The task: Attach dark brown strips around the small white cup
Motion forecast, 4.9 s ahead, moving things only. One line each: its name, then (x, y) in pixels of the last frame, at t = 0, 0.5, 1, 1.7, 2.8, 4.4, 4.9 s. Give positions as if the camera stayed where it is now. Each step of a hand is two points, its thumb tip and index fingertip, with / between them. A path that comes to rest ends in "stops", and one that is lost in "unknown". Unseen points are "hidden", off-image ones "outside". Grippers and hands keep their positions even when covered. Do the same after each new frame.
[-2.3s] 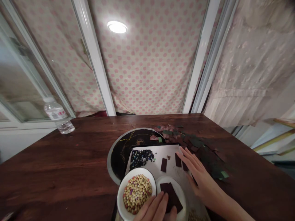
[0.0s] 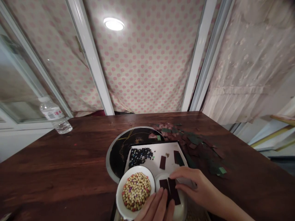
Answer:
dark brown strip: (174, 192) (177, 177) (176, 189) (175, 193) (173, 190) (175, 193) (174, 194)
dark brown strip: (164, 188) (164, 188) (164, 188) (164, 189) (165, 189) (167, 194) (165, 195)
left hand: (167, 211)/(172, 199) (168, 213)/(172, 199) (168, 212)/(170, 200) (169, 213)/(174, 202) (163, 214)/(173, 202) (175, 207)/(169, 163) (168, 204)/(166, 166)
right hand: (176, 188)/(170, 181) (180, 178)/(176, 178) (177, 189)/(176, 186) (178, 194)/(171, 186) (179, 198)/(169, 187) (184, 218)/(170, 164) (184, 213)/(171, 175)

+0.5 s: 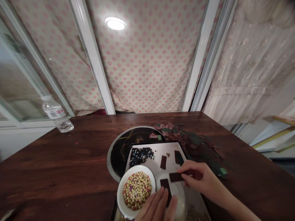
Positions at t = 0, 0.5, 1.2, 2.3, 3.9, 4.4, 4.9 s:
dark brown strip: (178, 177) (177, 189) (175, 193) stops
dark brown strip: (165, 188) (165, 188) (165, 189) (165, 188) (168, 194) (166, 194) (165, 193)
left hand: (169, 213)/(173, 199) (168, 211)/(171, 199) (170, 213)/(174, 202) (164, 214)/(173, 202) (176, 207)/(170, 163) (169, 203)/(167, 165) (165, 205)/(166, 170)
right hand: (180, 178)/(177, 178) (177, 188)/(177, 186) (178, 194)/(172, 185) (179, 198)/(169, 186) (185, 218)/(171, 164) (185, 212)/(171, 175) (185, 212)/(174, 185)

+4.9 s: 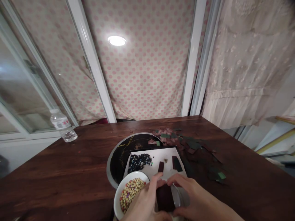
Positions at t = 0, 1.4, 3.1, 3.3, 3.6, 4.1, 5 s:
dark brown strip: (161, 198) (162, 200) (162, 200) (162, 202) (162, 201) (162, 200) (158, 208)
left hand: (161, 212)/(162, 175) outside/(165, 174) (170, 220)/(163, 171) stops
right hand: (180, 217)/(169, 190) outside/(164, 201) unknown

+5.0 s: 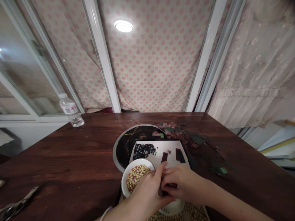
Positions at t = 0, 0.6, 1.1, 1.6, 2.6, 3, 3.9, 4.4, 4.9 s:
dark brown strip: (161, 191) (161, 190) (164, 187) stops
left hand: (173, 201)/(167, 163) (172, 201)/(169, 165) (173, 203)/(168, 164) (173, 203)/(169, 166) (174, 205)/(170, 166) (173, 205)/(170, 164) (173, 204)/(170, 165) (172, 203)/(169, 164) (173, 203)/(173, 164)
right hand: (166, 191)/(164, 194) (167, 193)/(173, 196) (171, 193)/(175, 200) (176, 189)/(177, 197) (176, 192)/(177, 200) (177, 193)/(175, 194) (181, 196)/(178, 197) (184, 204)/(181, 207) (186, 207)/(182, 209)

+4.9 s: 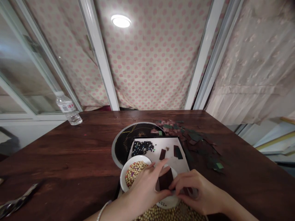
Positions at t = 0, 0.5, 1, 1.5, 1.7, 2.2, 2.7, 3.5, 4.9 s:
left hand: (169, 197)/(170, 161) (170, 196)/(170, 164) (170, 194)/(169, 164) (170, 194)/(170, 165) (171, 195)/(170, 165) (168, 194)/(167, 168) (169, 196)/(167, 172) stops
right hand: (182, 200)/(178, 202) (183, 201)/(179, 202) (183, 201)/(179, 201) (182, 194)/(179, 195) (176, 186)/(175, 189) (175, 189)/(172, 192) (174, 186)/(172, 190) (176, 184)/(175, 188) (174, 188)/(173, 193)

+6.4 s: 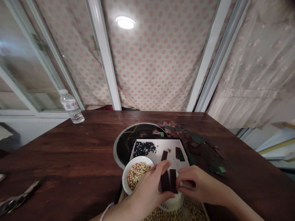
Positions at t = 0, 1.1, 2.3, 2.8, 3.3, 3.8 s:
left hand: (173, 200)/(170, 164) (172, 198)/(168, 162) (171, 197)/(176, 171) unknown
right hand: (181, 189)/(182, 193) (181, 181)/(179, 183) (182, 178)/(180, 179) (182, 184)/(178, 186) (182, 180)/(178, 181) (184, 179)/(180, 181)

